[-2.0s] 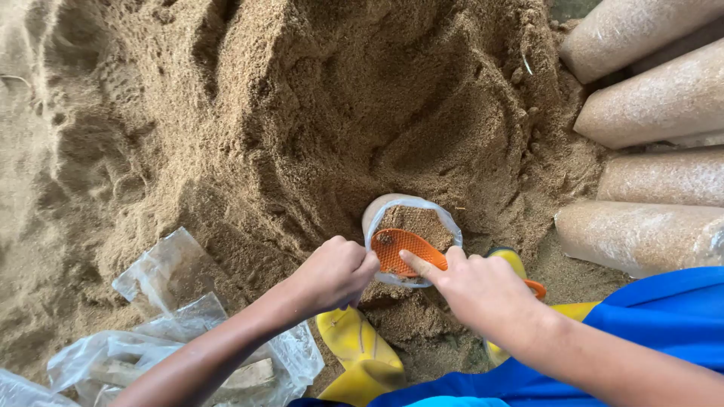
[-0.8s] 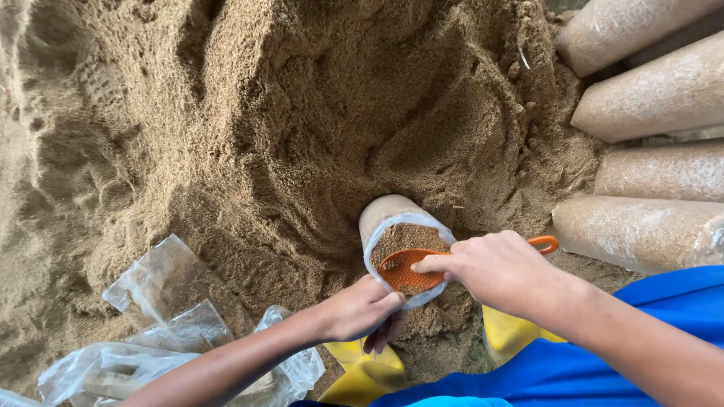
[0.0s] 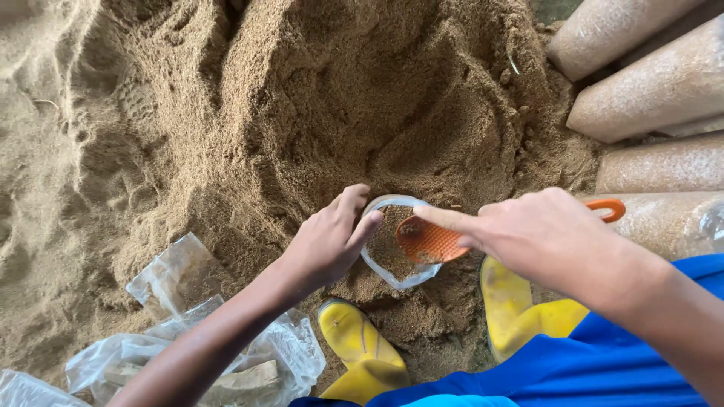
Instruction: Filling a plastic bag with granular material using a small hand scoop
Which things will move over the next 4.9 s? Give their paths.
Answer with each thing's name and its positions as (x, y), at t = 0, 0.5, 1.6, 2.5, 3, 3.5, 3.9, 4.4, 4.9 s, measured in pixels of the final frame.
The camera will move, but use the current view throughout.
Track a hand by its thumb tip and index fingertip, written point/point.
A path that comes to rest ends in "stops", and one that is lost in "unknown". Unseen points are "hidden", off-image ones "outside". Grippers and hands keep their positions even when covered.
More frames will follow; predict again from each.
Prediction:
orange plastic scoop: (436, 240) (426, 235) (415, 238) (428, 230) (428, 224) (421, 222) (404, 228) (409, 234) (410, 225)
open clear plastic bag of sawdust: (396, 241) (404, 242) (400, 245) (404, 241) (403, 240) (402, 239) (403, 238) (403, 228) (409, 234)
left hand: (380, 212)/(366, 192) (400, 202)/(414, 192) (407, 224)/(413, 196) (414, 200)/(427, 192) (415, 199)/(428, 190) (387, 214)/(388, 182) (380, 205)/(389, 179) (390, 225)/(396, 188) (401, 225)/(394, 182)
right hand: (461, 240)/(435, 213) (444, 230)/(447, 213) (432, 242)/(438, 209) (460, 252)/(418, 212) (449, 247)/(420, 213) (428, 246)/(415, 222) (407, 251)/(395, 228) (431, 265)/(393, 237) (424, 247)/(414, 241)

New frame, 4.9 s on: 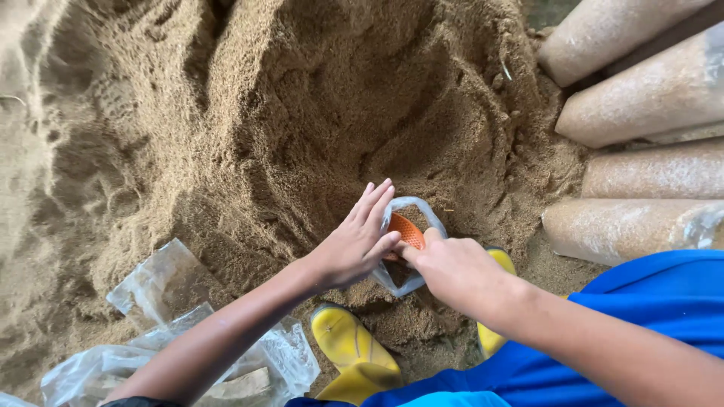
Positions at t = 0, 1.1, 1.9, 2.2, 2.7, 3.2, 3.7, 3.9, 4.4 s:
orange plastic scoop: (408, 234) (408, 243) (412, 238) (408, 241) (406, 265) (405, 264) (407, 256) (412, 240) (417, 238)
left hand: (400, 235)/(391, 189) (372, 227)/(387, 190) (383, 238)/(391, 180) (369, 237)/(371, 189) (373, 258)/(373, 201) (374, 258)/(382, 203) (374, 247)/(377, 194) (380, 244)/(378, 190) (393, 241)/(393, 183)
right hand: (422, 257)/(412, 250) (432, 263)/(399, 248) (436, 256)/(401, 240) (447, 260)/(403, 242) (440, 272)/(401, 268) (440, 279)/(395, 263) (436, 267)/(398, 256) (453, 264)/(414, 242) (462, 253)/(418, 238)

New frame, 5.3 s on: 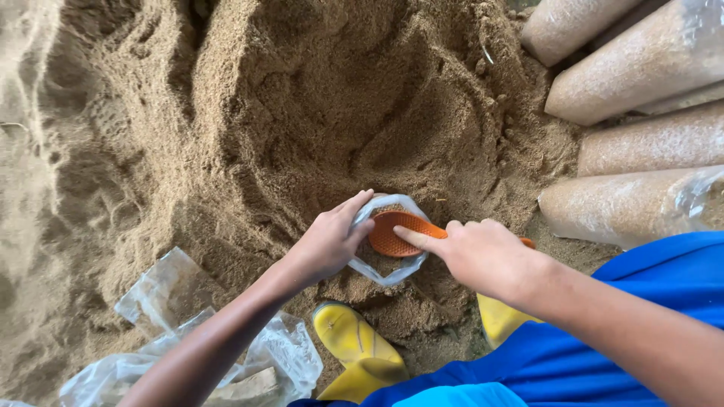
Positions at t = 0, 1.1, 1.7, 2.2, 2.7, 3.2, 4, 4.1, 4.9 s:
orange plastic scoop: (407, 232) (394, 234) (396, 229) (398, 258) (400, 259) (397, 253) (389, 227) (387, 231) (393, 229)
left hand: (372, 222)/(371, 189) (370, 221)/(373, 201) (368, 222)/(367, 198) (368, 266)/(375, 188) (369, 262)/(384, 200) (378, 245)/(380, 194) (368, 228)/(365, 202) (369, 231)/(367, 206) (369, 229)/(358, 206)
right hand: (444, 242)/(402, 231) (440, 236)/(396, 226) (442, 239)/(395, 220) (439, 252)/(434, 265) (442, 259)/(387, 251) (437, 255)/(396, 248) (428, 237)/(386, 230) (425, 241)/(385, 234) (431, 244)/(391, 231)

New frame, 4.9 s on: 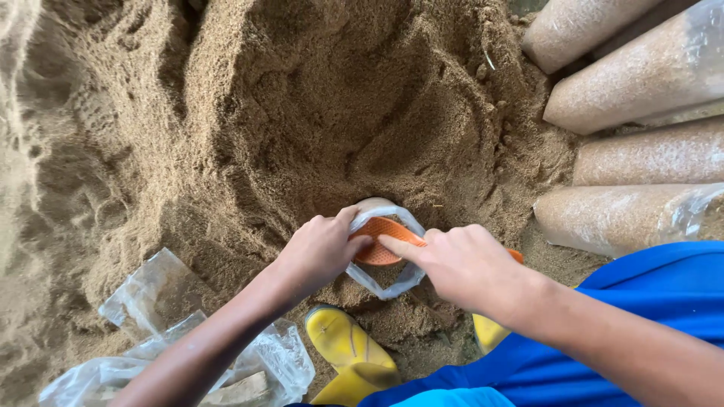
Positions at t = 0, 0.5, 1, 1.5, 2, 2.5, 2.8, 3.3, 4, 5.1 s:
orange plastic scoop: (391, 239) (395, 269) (393, 266) (391, 263) (384, 249) (386, 249) (390, 246) (386, 235) (388, 240) (402, 229)
left hand: (366, 238)/(355, 212) (366, 252)/(342, 297) (363, 255)/(335, 269) (354, 247)/(327, 280) (357, 246)/(324, 275) (355, 245)/(328, 260) (360, 238)/(328, 259) (349, 246)/(322, 260) (360, 235)/(365, 201) (367, 221)/(371, 198)
right hand: (430, 256)/(389, 240) (439, 264)/(399, 270) (434, 263)/(414, 269) (435, 264)/(395, 266) (426, 262)/(385, 252) (431, 267)/(385, 256) (428, 262)/(382, 249) (430, 260)/(386, 239) (430, 265)/(386, 241) (441, 255)/(404, 232)

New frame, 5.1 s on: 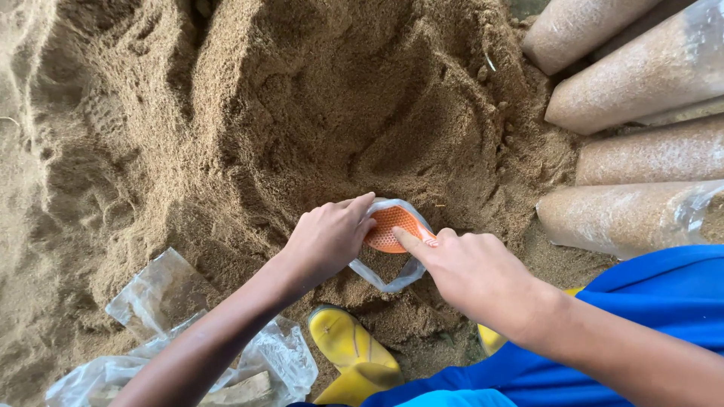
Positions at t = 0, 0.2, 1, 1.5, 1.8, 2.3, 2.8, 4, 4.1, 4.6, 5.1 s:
orange plastic scoop: (402, 230) (401, 229) (400, 227) (412, 255) (411, 254) (403, 265) (400, 259) (410, 255) (411, 253) (413, 246) (411, 241)
left hand: (367, 222)/(372, 199) (370, 219)/(373, 202) (369, 220)/(369, 200) (397, 280)/(390, 256) (400, 323)/(381, 297) (385, 300)/(389, 299) (400, 297)/(388, 293) (411, 285)/(407, 291) (413, 283)/(409, 287) (412, 272)/(411, 271) (413, 297)/(408, 275)
right hand: (441, 255)/(404, 233) (442, 257)/(406, 227) (433, 247)/(406, 226) (441, 263)/(417, 242) (440, 248)/(438, 260) (424, 266)/(430, 245) (422, 259)/(422, 241) (425, 251)/(427, 236) (426, 254)/(433, 234) (428, 247)/(440, 226) (424, 237)/(440, 222)

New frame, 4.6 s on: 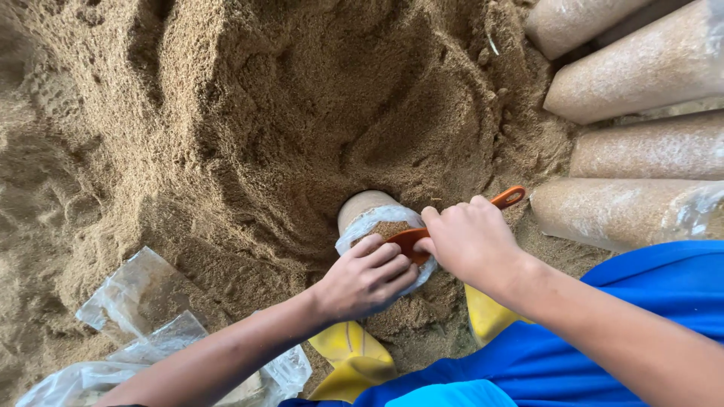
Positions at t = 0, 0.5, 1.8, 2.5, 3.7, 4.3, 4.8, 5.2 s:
orange plastic scoop: (409, 244) (408, 241) (405, 237) (415, 240) (402, 237) (391, 252) (386, 242) (390, 243)
open clear plastic bag of sawdust: (381, 232) (387, 244) (387, 231) (400, 249) (389, 241) (388, 248) (383, 236) (388, 236)
left hand: (411, 276)/(409, 273) (413, 303)/(407, 280) (410, 292)/(396, 266) (414, 290)/(406, 255) (398, 278)/(394, 245) (383, 295)/(374, 256) (378, 273)/(364, 251) (382, 272)/(363, 250)
right hand: (424, 243)/(435, 221) (421, 234)/(437, 218) (416, 233)/(432, 217) (425, 245)/(440, 224) (420, 232)/(425, 218) (406, 257)/(389, 222) (402, 253)/(377, 231) (403, 257)/(382, 238)

